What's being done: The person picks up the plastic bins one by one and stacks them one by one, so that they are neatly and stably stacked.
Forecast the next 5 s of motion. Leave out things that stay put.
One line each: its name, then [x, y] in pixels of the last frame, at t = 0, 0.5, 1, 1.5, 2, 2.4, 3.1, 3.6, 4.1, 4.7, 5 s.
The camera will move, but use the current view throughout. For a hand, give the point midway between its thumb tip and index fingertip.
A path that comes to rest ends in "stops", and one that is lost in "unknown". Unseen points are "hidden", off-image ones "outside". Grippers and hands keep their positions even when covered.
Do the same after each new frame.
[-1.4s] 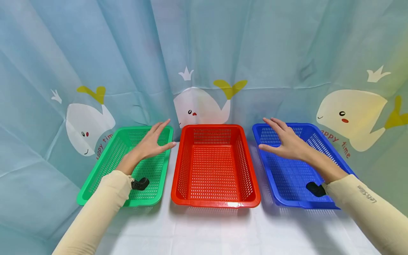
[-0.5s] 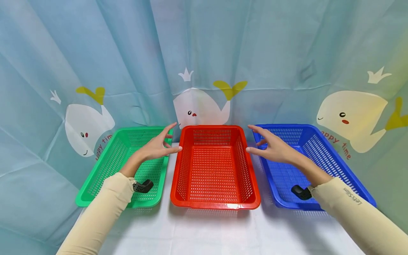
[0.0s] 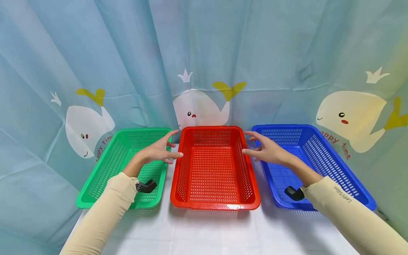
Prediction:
red plastic basket: [214, 169] [214, 169] [213, 169] [213, 169] [214, 169] [214, 169] [214, 165] [214, 159] [213, 159] [202, 154] [189, 151]
left hand: [188, 143] [190, 148] [189, 152] [189, 155] [189, 156] [189, 156] [187, 151] [184, 146] [182, 147] [168, 141] [156, 138]
right hand: [251, 142] [251, 148] [251, 154] [252, 156] [252, 156] [252, 156] [254, 150] [258, 144] [258, 143] [248, 137] [237, 133]

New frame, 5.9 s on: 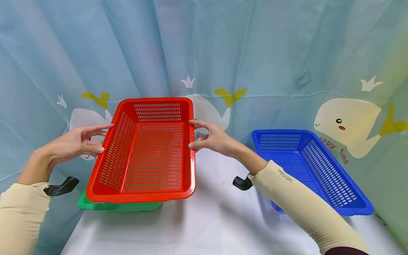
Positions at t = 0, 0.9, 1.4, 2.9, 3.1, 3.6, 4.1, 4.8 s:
red plastic basket: [149, 151] [127, 153] [126, 157] [130, 168] stops
left hand: [116, 137] [96, 138] [98, 143] [108, 155] stops
right hand: [197, 134] [173, 135] [170, 140] [171, 152] stops

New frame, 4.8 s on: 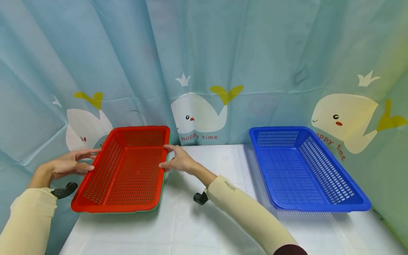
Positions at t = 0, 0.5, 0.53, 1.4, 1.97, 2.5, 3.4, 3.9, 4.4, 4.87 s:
red plastic basket: [128, 171] [129, 172] [129, 172] [129, 172] [129, 172] [129, 172] [140, 173] [152, 174] [170, 173] [189, 172]
green plastic basket: [129, 174] [129, 174] [129, 174] [129, 174] [129, 174] [129, 174] [141, 175] [153, 176] [170, 175] [190, 175]
left hand: [105, 159] [103, 156] [103, 156] [105, 159] [106, 161] [106, 162] [117, 164] [128, 164] [146, 163] [165, 161]
right hand: [168, 155] [169, 154] [168, 154] [168, 157] [169, 159] [169, 159] [181, 161] [193, 161] [211, 161] [230, 160]

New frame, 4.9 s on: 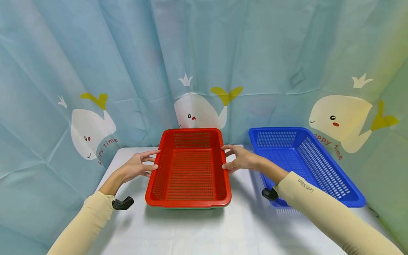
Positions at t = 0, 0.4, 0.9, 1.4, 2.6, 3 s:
red plastic basket: [191, 169] [205, 168] [209, 169] stops
green plastic basket: [191, 172] [205, 171] [209, 172] stops
left hand: [167, 159] [181, 158] [186, 158] [186, 158] [205, 124] [225, 117]
right hand: [230, 158] [244, 157] [249, 157] [249, 158] [257, 129] [264, 122]

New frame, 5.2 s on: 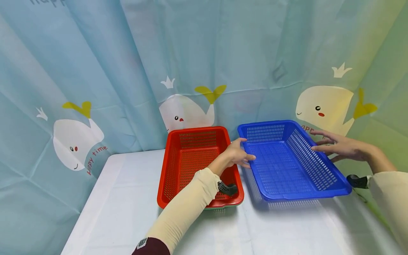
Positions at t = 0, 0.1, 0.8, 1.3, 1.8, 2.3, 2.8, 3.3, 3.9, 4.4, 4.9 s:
blue plastic basket: [285, 161] [285, 161] [287, 161] [290, 161] [290, 161] [292, 159] [292, 156] [291, 154] [289, 149] [288, 144] [288, 145]
left hand: [260, 149] [260, 151] [261, 155] [264, 153] [264, 153] [265, 151] [265, 147] [263, 147] [254, 141] [251, 136] [251, 136]
right hand: [321, 141] [321, 142] [322, 145] [324, 146] [325, 145] [328, 145] [329, 141] [329, 140] [330, 131] [333, 125] [334, 126]

